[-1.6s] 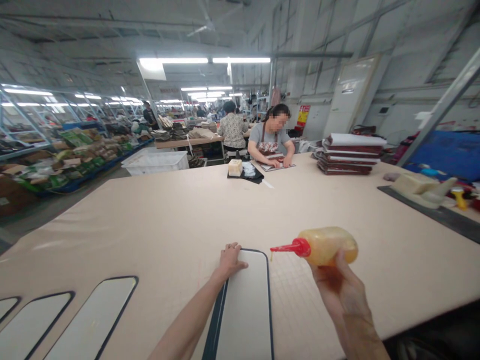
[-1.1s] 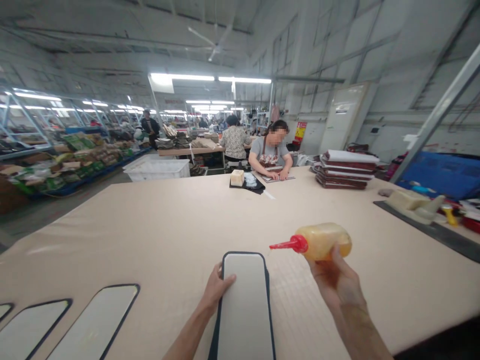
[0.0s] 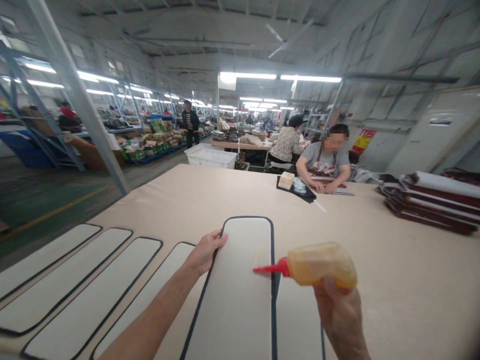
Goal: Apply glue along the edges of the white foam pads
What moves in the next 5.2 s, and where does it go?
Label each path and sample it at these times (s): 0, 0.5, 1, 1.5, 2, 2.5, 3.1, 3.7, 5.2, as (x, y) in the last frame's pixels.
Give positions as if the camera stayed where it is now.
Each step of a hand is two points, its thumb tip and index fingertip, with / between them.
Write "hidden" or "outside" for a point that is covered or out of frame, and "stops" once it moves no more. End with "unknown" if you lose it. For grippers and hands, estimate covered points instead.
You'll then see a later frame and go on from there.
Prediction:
glue squeeze bottle with red nozzle: (317, 265) (279, 272) (305, 213) (296, 223) (321, 224) (308, 233) (277, 246) (269, 241) (280, 240)
white foam pad with dark border: (237, 292) (208, 282) (143, 290) (127, 351) outside outside outside (73, 351) (170, 300)
left hand: (233, 236)/(234, 232) (206, 228)/(210, 221) (202, 257)/(204, 263) (208, 313)/(226, 313) (224, 319)/(234, 318) (203, 293)/(218, 288) (159, 271)/(172, 275) (143, 248)/(161, 243) (171, 228)/(169, 232)
right hand: (324, 278)/(326, 258) (290, 269)/(294, 248) (313, 216)/(314, 190) (307, 230)/(294, 202) (339, 234)/(322, 182) (317, 235)/(317, 201) (282, 251)/(279, 215) (271, 248)/(275, 215) (283, 247)/(288, 226)

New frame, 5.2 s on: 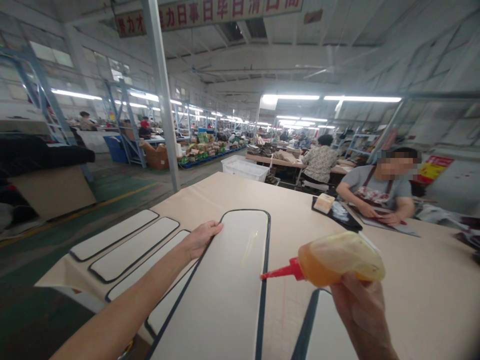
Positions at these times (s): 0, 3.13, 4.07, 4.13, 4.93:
glue squeeze bottle with red nozzle: (337, 260) hidden (289, 282) (295, 281) (305, 316)
white foam pad with dark border: (225, 288) (233, 247) (253, 251) (254, 252) (242, 275)
left hand: (225, 226)/(223, 230) (202, 222)/(206, 220) unknown

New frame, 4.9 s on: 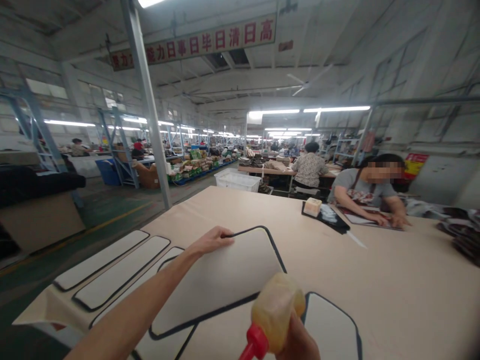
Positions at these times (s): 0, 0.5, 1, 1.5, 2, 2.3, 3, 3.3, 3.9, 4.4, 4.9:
glue squeeze bottle with red nozzle: (276, 312) (323, 248) (313, 254) (320, 269) (329, 274) (333, 277) (320, 271) (312, 274) (300, 278) (299, 286) (301, 292)
white foam pad with dark border: (221, 281) (190, 295) (182, 300) (179, 303) (175, 308) (185, 308) (199, 307) (198, 308) (200, 312) (201, 314) (208, 305)
left hand: (237, 242)/(237, 249) (217, 254)/(222, 263) (211, 256)/(218, 264) (206, 258)/(214, 260) (203, 256)/(214, 258) (205, 256)/(213, 254) (206, 259)/(210, 257) (205, 258)/(206, 258) (207, 255)/(203, 257) (210, 252)/(203, 255) (213, 245)/(209, 247)
right hand: (292, 305)/(278, 297) (327, 251)/(330, 231) (318, 257)/(318, 234) (325, 272)/(326, 241) (333, 281)/(336, 256) (334, 282)/(341, 263) (322, 274)/(330, 262) (312, 275)/(319, 261) (302, 280)/(306, 266) (301, 290)/(308, 264) (302, 298)/(308, 270)

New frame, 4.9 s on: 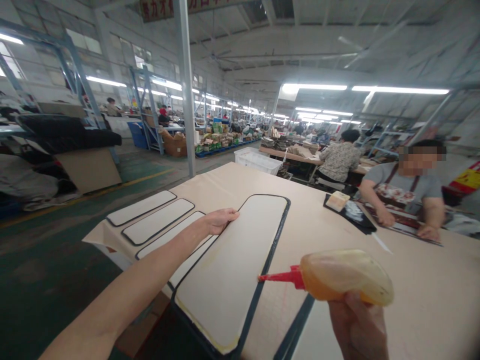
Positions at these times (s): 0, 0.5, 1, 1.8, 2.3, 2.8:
glue squeeze bottle with red nozzle: (343, 277) (344, 289) (336, 234) (325, 226) (324, 236) (297, 239)
white foam pad with dark border: (236, 265) (241, 252) (249, 259) (248, 259) (242, 261) (239, 264)
left hand: (244, 215)/(239, 217) (244, 210)/(239, 212) (250, 211)/(245, 212) (253, 213)/(250, 211) (245, 212)/(243, 211) (240, 213)/(237, 211)
right hand: (347, 282)/(351, 259) (348, 297)/(347, 271) (341, 237)/(347, 224) (331, 232)/(345, 220) (331, 242)/(337, 230) (301, 243)/(306, 228)

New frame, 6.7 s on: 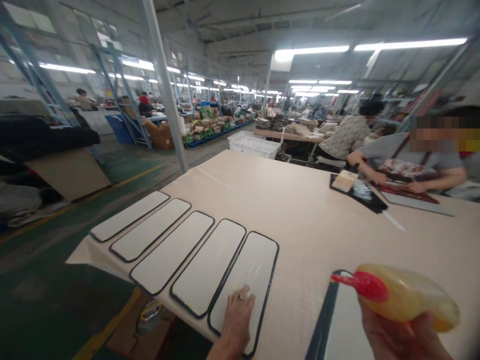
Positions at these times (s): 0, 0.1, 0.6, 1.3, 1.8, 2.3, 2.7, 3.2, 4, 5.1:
glue squeeze bottle with red nozzle: (401, 296) (415, 300) outside outside outside outside outside hidden outside outside
white foam pad with dark border: (247, 285) (243, 285) (215, 321) stops
white foam pad with dark border: (349, 325) (349, 325) (367, 348) outside hidden hidden outside outside outside (377, 338)
left hand: (240, 326)/(250, 299) (244, 320)/(254, 301) (348, 343)/(325, 298) (457, 321)/(431, 312) outside/(459, 347) (440, 308)/(411, 301) (399, 291)/(383, 292) (383, 274)/(370, 271) (368, 268)/(349, 254) (308, 259)/(300, 261)
right hand: (416, 299)/(396, 281) (435, 308)/(411, 288) outside unknown

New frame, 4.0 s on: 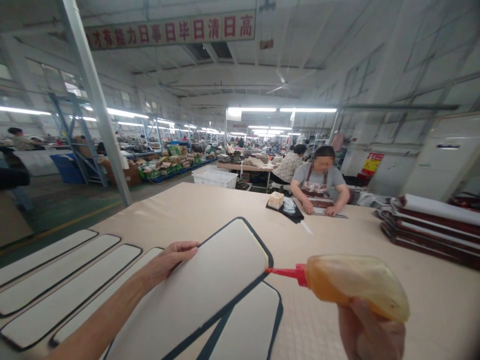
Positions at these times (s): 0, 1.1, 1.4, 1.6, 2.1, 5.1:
glue squeeze bottle with red nozzle: (353, 284) (263, 252) (248, 252) (243, 253) (245, 259) (214, 267)
white foam pad with dark border: (191, 295) (122, 271) (101, 270) (96, 271) (107, 271) (184, 236)
left hand: (201, 251)/(206, 247) (165, 253)/(166, 258) (157, 248)/(158, 255) (155, 245)/(156, 252) (160, 234)/(160, 241) (199, 250)/(199, 254)
right hand: (347, 289)/(361, 275) (263, 252)/(271, 243) (246, 253)/(256, 242) (241, 254)/(252, 242) (242, 261)/(254, 242) (218, 268)/(219, 261)

